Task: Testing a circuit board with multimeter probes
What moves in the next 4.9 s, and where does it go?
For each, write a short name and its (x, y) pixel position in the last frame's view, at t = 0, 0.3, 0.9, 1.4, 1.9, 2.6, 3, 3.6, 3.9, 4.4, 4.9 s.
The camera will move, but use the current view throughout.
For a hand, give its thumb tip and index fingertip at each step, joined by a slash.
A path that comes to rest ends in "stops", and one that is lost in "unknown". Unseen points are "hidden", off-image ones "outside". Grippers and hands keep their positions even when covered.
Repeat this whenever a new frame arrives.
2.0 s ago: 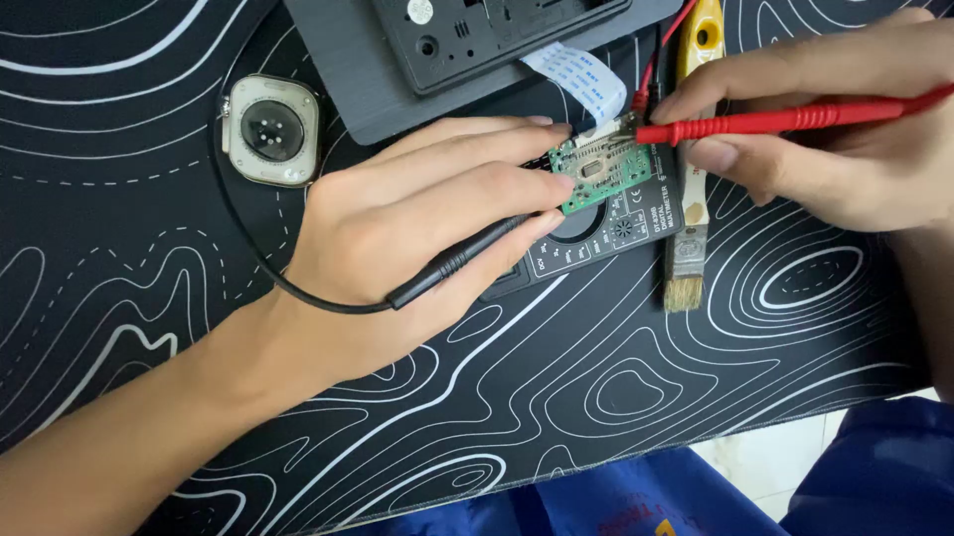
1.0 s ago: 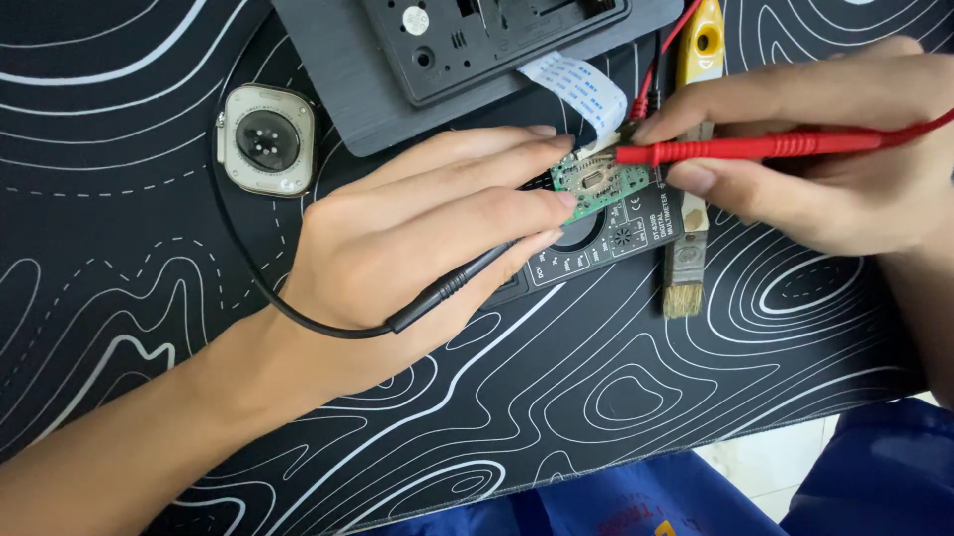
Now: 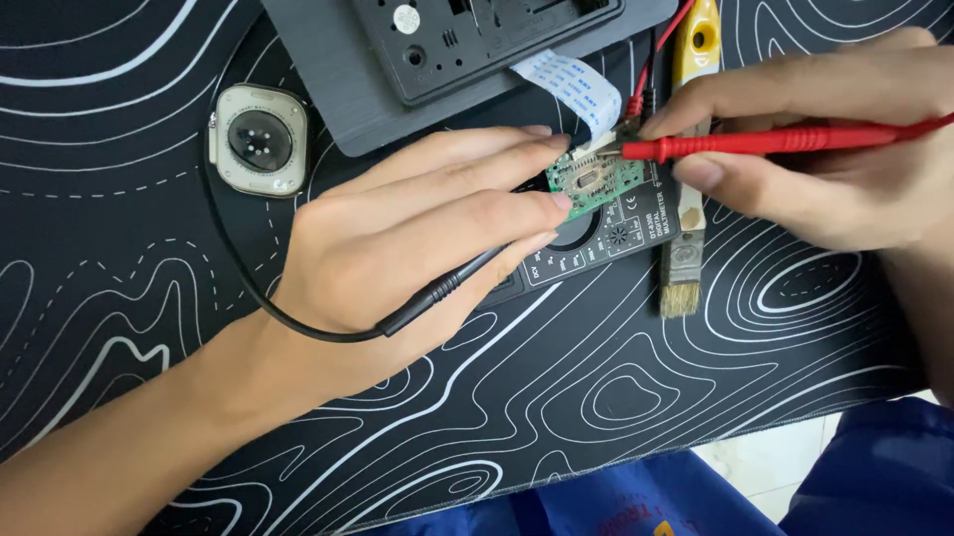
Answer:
red multimeter probe: (754, 143) (761, 141) (748, 172) (748, 169) (737, 181) (700, 235) (714, 231) (722, 223) (721, 221) (713, 226) (697, 226)
black multimeter probe: (449, 283) (448, 276) (448, 269) (444, 269) (448, 276) (449, 275) (449, 274) (440, 291) (425, 286) (436, 279) (437, 276)
left hand: (544, 225)/(558, 207) (546, 225)/(555, 204) (541, 216)/(548, 194) (541, 227)/(544, 195) (544, 225)/(543, 198) (547, 226)/(548, 200) (543, 224)/(547, 196) (541, 246)/(549, 203) (530, 247)/(533, 206) (528, 246)/(540, 203) (534, 242)/(544, 198)
right hand: (667, 155)/(656, 118) (673, 148)/(664, 107) (662, 187)/(642, 150) (661, 182)/(645, 152) (651, 195)/(639, 158) (628, 244)/(614, 202) (638, 240)/(629, 190) (647, 226)/(640, 178) (645, 216)/(634, 179) (636, 224)/(627, 184) (618, 230)/(611, 183)

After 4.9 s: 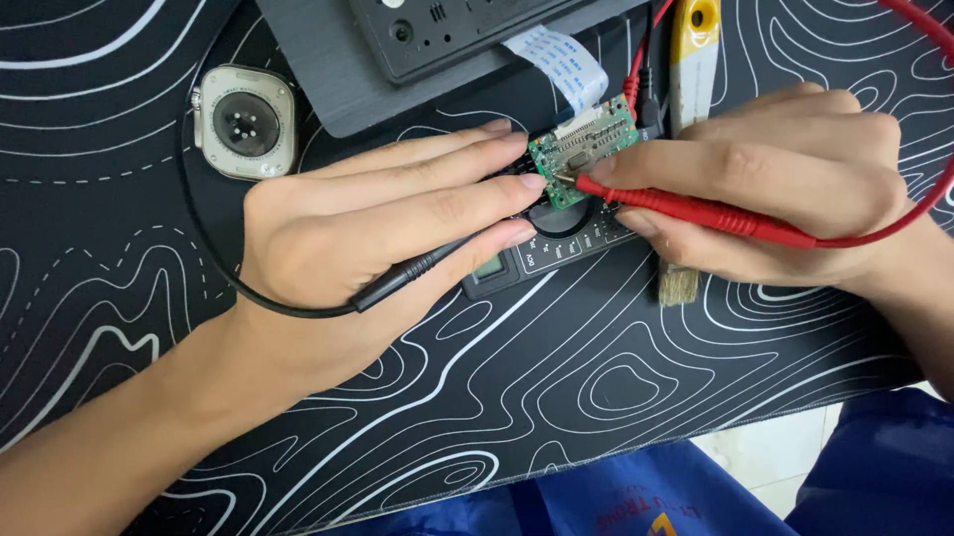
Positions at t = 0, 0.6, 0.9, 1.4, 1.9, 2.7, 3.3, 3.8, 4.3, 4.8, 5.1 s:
red multimeter probe: (693, 211) (685, 206) (695, 199) (704, 199) (705, 201) (786, 127) (776, 97) (777, 95) (763, 105) (791, 85) (774, 98)
black multimeter probe: (428, 264) (434, 264) (432, 262) (426, 263) (437, 285) stops
right hand: (613, 216)/(605, 169) (603, 214)/(595, 163) (615, 210)/(608, 159) (621, 210)/(613, 159) (619, 205)/(611, 162) (699, 138)/(678, 99) (683, 108)/(663, 89) (685, 95)/(664, 88) (668, 118)/(644, 94) (703, 86)/(678, 85) (678, 110)/(653, 86)

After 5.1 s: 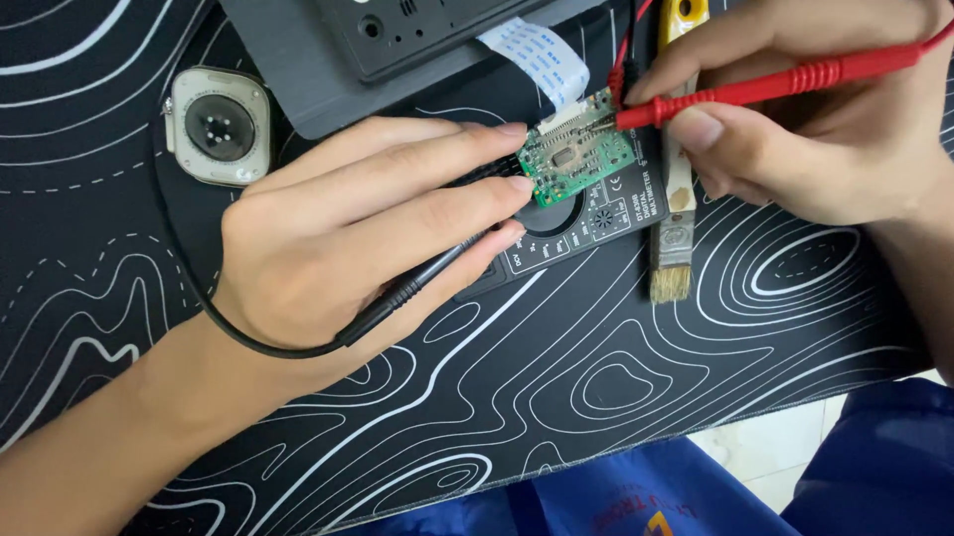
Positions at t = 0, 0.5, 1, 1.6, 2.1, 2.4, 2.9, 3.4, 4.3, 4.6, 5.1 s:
red multimeter probe: (763, 88) (781, 79) (790, 70) (806, 46) (805, 50) (809, 46) (806, 52) (805, 52) (804, 56) (807, 50) (812, 47)
right hand: (665, 102)/(640, 78) (688, 108)/(638, 94) (696, 99)/(655, 83) (743, 52)/(682, 69) (744, 57)/(693, 67) (738, 49)/(692, 59) (727, 60)/(689, 74) (722, 56)/(683, 75) (720, 59)/(682, 74) (723, 59)/(681, 79) (731, 40)/(688, 54)

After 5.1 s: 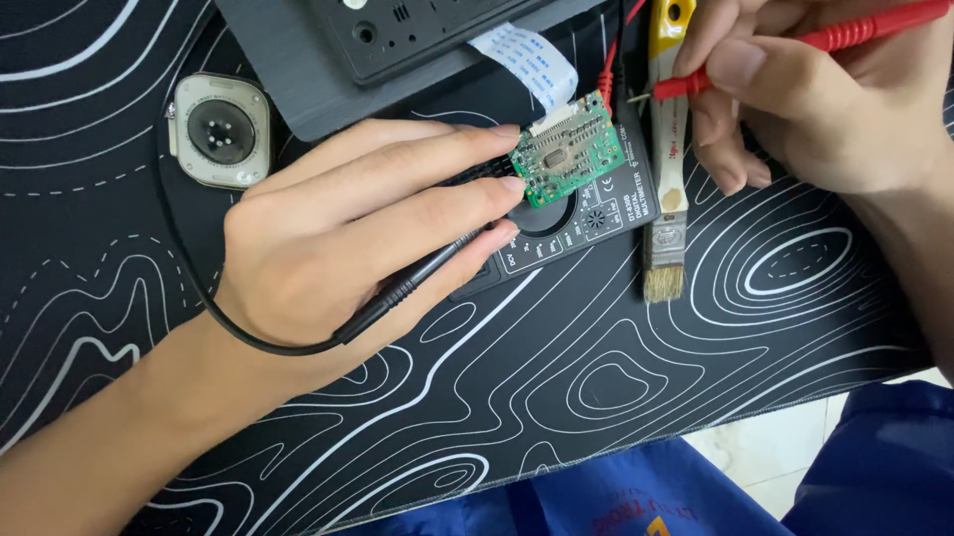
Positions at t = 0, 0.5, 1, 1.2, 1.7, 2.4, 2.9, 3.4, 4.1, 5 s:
red multimeter probe: (794, 49) (794, 58) (780, 82) (749, 101) (746, 94) (766, 83) (734, 91) (766, 68) stops
right hand: (717, 43)/(676, 57) (713, 53)/(672, 66) (704, 75)/(684, 58) (664, 106)/(656, 90) (664, 101)/(652, 83) (677, 81)/(670, 71) (646, 103)/(641, 80) (685, 76)/(664, 71) (690, 75)/(663, 68) (692, 66)/(667, 63)

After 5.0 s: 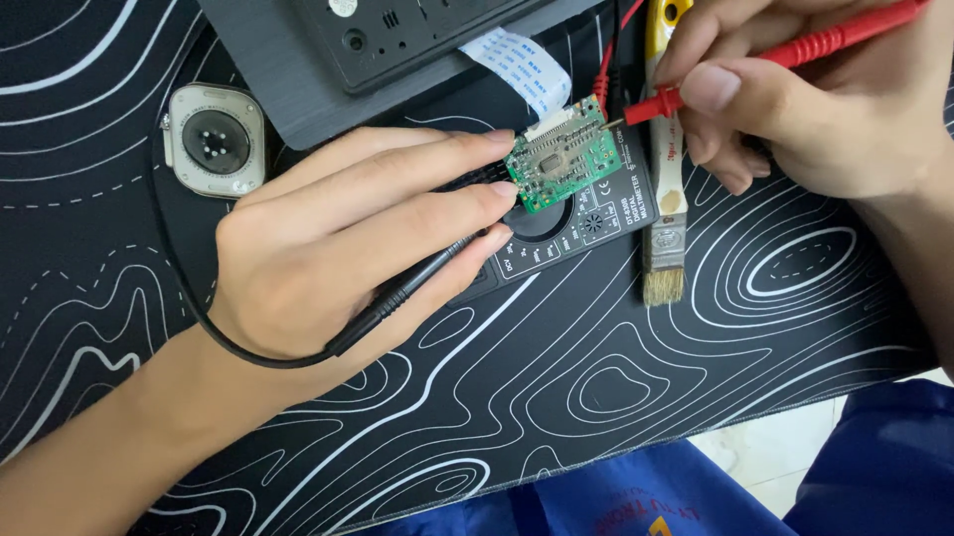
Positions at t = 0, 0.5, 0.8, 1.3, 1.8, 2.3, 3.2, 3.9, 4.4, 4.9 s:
red multimeter probe: (769, 63) (772, 68) (767, 64) (757, 70) (765, 69) (767, 73) (731, 211) (699, 218) (736, 187) (699, 199)
right hand: (691, 66)/(666, 63) (688, 73)/(670, 69) (693, 66)/(674, 61) (684, 84)/(658, 75) (696, 68)/(669, 73) (698, 55)/(669, 75) (669, 186)/(677, 200) (650, 186)/(659, 181) (663, 187)/(670, 170) (646, 190)/(641, 142)

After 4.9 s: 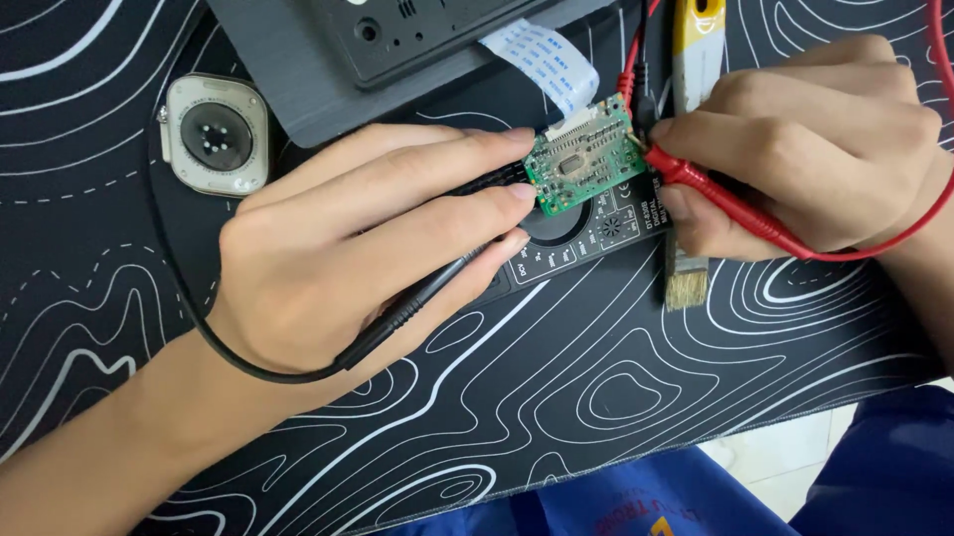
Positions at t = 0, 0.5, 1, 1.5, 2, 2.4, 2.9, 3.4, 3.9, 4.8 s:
red multimeter probe: (721, 201) (741, 188) (747, 185) (750, 189) (739, 193) (778, 151) (800, 97) (720, 133) (738, 121) (748, 111)
right hand: (666, 190)/(661, 140) (660, 194)/(663, 130) (659, 189)/(664, 157) (660, 163)/(653, 147) (648, 150)/(664, 157) (669, 135)/(714, 91) (704, 130)/(733, 72) (660, 148)/(656, 113) (677, 126)/(668, 99) (689, 109)/(674, 91)

